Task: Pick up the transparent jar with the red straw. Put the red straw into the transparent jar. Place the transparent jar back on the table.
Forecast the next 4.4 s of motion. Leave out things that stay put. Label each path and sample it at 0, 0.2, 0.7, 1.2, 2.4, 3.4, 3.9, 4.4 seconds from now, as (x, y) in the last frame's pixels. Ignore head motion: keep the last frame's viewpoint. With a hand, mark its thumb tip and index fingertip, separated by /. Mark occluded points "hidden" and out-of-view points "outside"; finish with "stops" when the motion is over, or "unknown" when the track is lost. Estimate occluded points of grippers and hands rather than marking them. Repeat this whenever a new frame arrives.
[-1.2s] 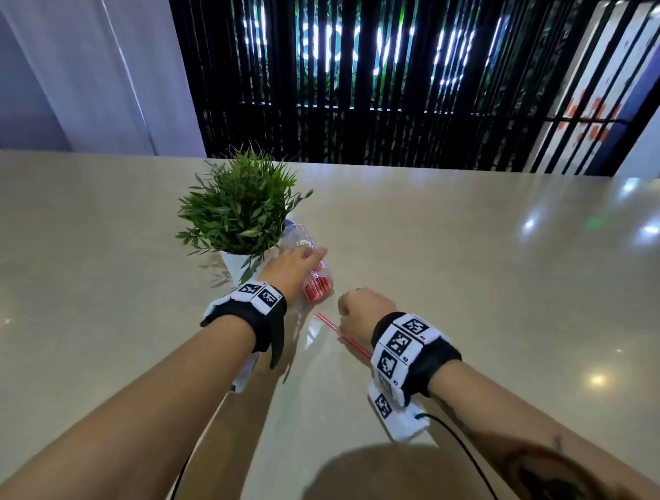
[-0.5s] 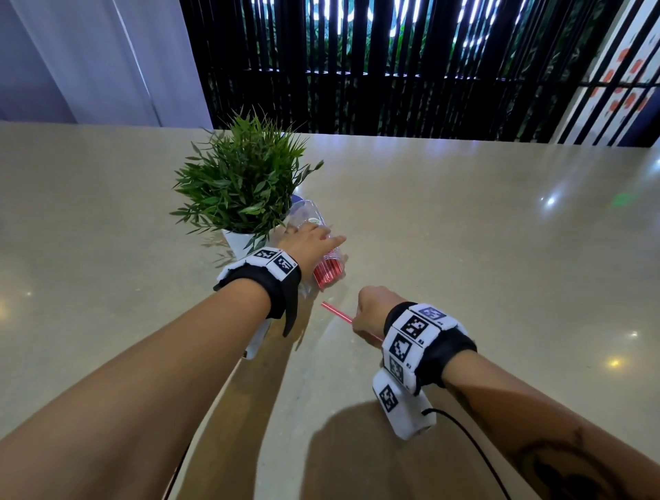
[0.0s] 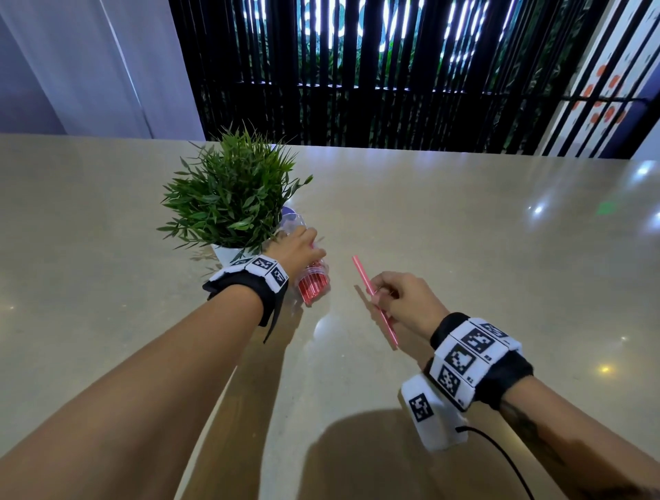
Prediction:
transparent jar with red straws: (306, 268) (317, 274) (351, 248) (379, 259) (384, 246) (371, 240) (357, 238) (365, 240)
single red straw: (375, 302) (383, 290) (443, 214) (427, 103) hidden hidden hidden hidden
left hand: (298, 271)/(320, 251) (308, 290)/(328, 253) (379, 258)/(362, 212) (417, 241)/(373, 216) (417, 223)/(393, 190) (400, 228)/(359, 193) (372, 228)/(360, 199) (371, 235)/(350, 207)
right hand: (381, 293)/(367, 295) (385, 283)/(378, 282) (445, 212)/(440, 208) (420, 110)/(426, 100) (428, 221)/(437, 182) (359, 262)/(389, 228) (374, 254)/(364, 224) (376, 266)/(373, 225)

